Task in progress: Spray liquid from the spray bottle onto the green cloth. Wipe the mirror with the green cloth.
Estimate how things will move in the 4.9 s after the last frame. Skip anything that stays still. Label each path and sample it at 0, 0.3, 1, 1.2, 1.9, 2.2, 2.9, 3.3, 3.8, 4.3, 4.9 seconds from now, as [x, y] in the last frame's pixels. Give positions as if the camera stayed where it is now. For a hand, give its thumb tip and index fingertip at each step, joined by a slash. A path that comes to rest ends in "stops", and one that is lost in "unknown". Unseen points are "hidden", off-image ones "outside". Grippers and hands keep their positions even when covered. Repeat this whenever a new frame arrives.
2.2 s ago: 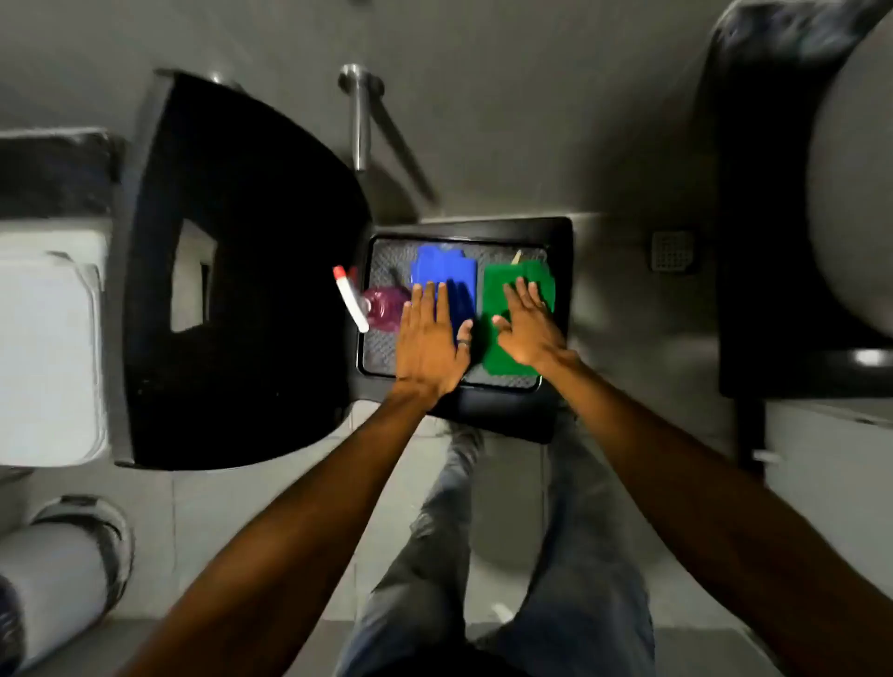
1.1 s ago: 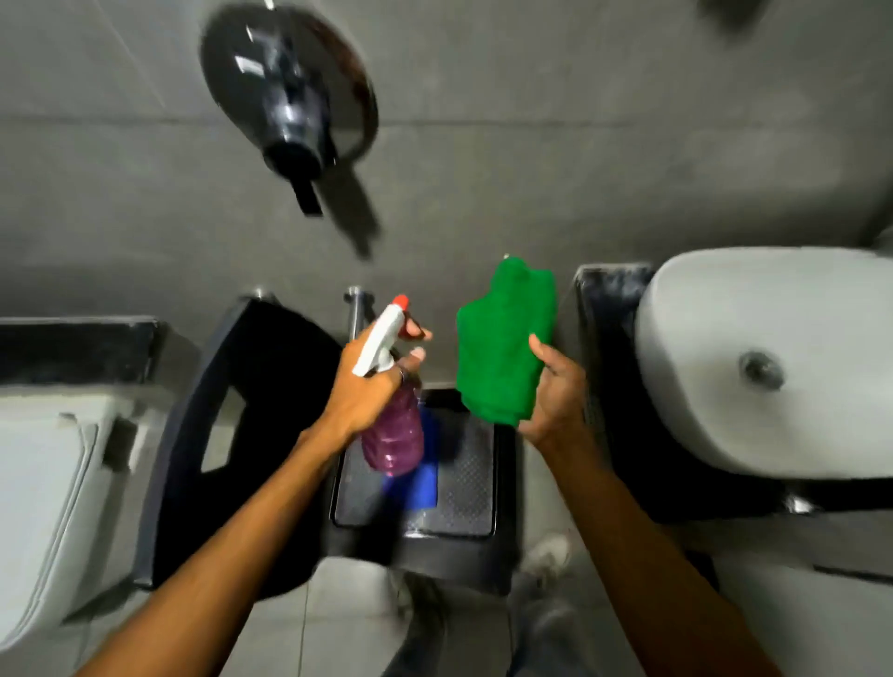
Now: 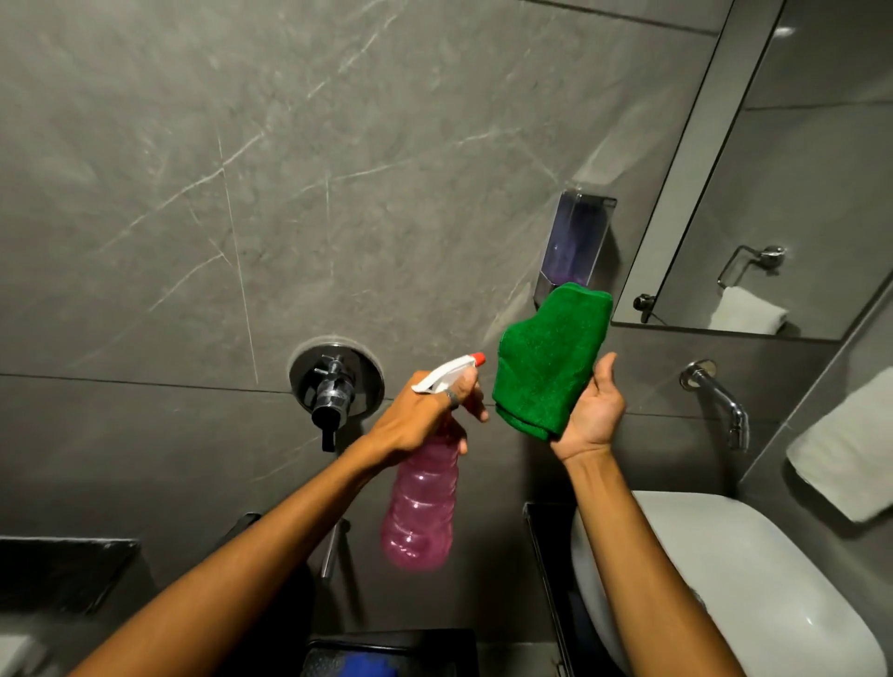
pink spray bottle: [426, 482] [428, 501] [335, 651] outside outside outside hidden hidden hidden hidden hidden
green cloth: [551, 360] [562, 368] [504, 501] [486, 558] [472, 586] [525, 497] [845, 127] outside outside outside outside
left hand: [475, 370]/[491, 361] [483, 385]/[493, 368] [349, 602]/[349, 606] [316, 657]/[302, 654] outside [500, 508]/[500, 499] [745, 38]/outside outside [693, 23]/outside [688, 24]/outside [695, 22]/outside
right hand: [602, 353]/[556, 333] [617, 363]/[567, 339] [547, 488]/[504, 477] [523, 542]/[500, 525] [517, 564]/[473, 556] [571, 490]/[524, 474] outside outside outside outside outside

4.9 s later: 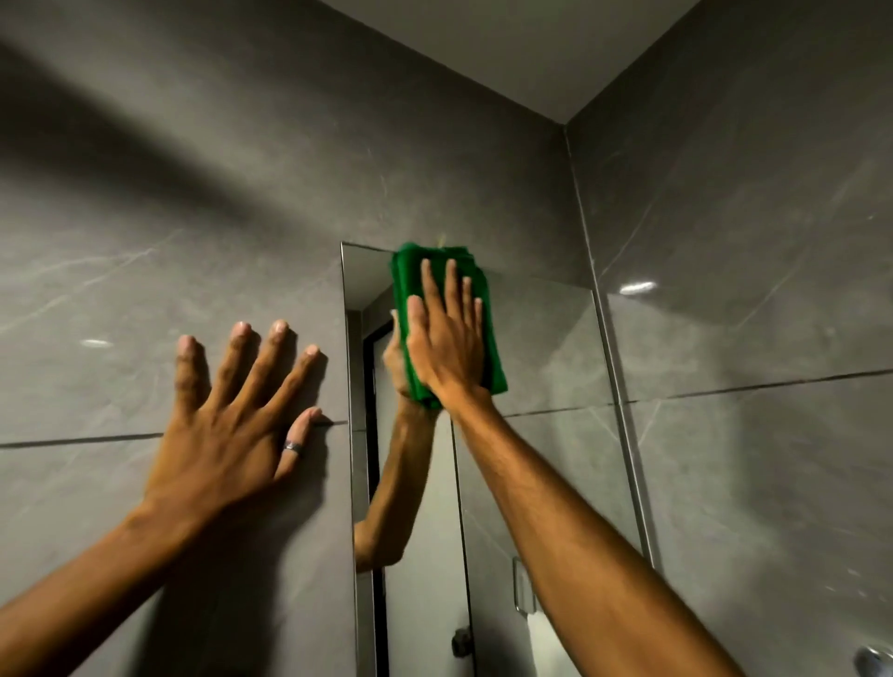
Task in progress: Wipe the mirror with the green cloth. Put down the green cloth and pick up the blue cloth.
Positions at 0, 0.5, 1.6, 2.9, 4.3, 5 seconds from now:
green cloth: [448, 324] [437, 449] [429, 564] outside hidden hidden
left hand: [307, 421]/[301, 351] [309, 540]/[304, 452] [316, 550]/[319, 463] [316, 563]/[331, 476] unknown
right hand: [419, 299]/[432, 263] [407, 441]/[416, 386] [382, 577]/[410, 510] outside/[545, 649] unknown

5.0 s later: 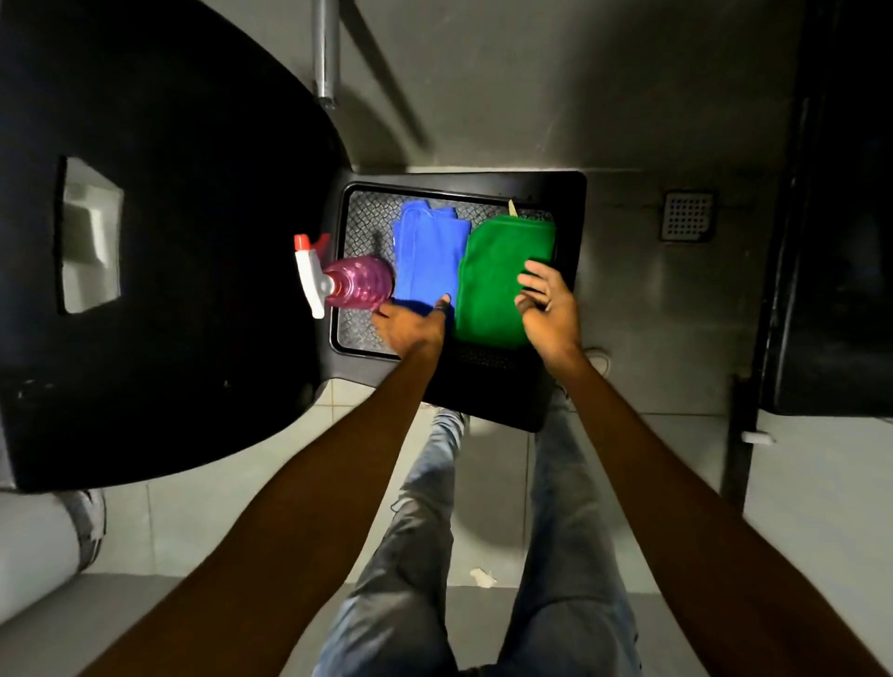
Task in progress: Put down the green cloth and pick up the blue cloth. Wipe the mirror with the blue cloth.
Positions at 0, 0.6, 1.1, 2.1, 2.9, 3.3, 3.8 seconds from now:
green cloth: [504, 281] [524, 275] stops
blue cloth: [428, 257] [455, 259] hidden hidden hidden hidden hidden
left hand: [445, 299]/[381, 309] [448, 236]/[447, 238] unknown
right hand: [526, 306]/[528, 275] [530, 317]/[506, 309] unknown

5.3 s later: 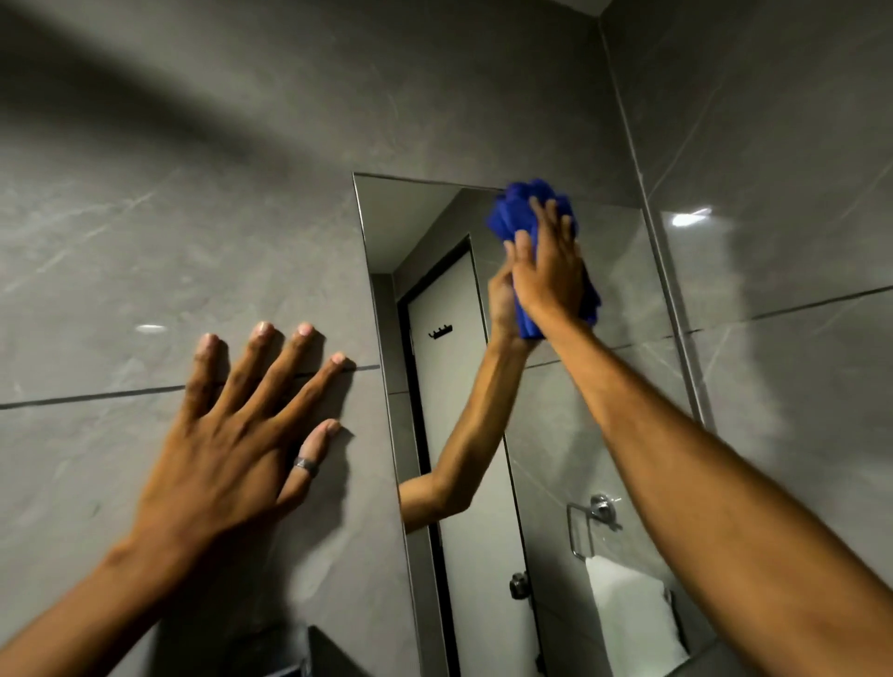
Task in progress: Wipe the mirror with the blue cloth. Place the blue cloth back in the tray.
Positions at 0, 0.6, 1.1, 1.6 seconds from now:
blue cloth: [544, 260] [419, 648] hidden hidden
left hand: [325, 432]/[327, 355] [193, 669]/[209, 554] unknown
right hand: [523, 234]/[542, 201] [469, 592]/[401, 573] unknown

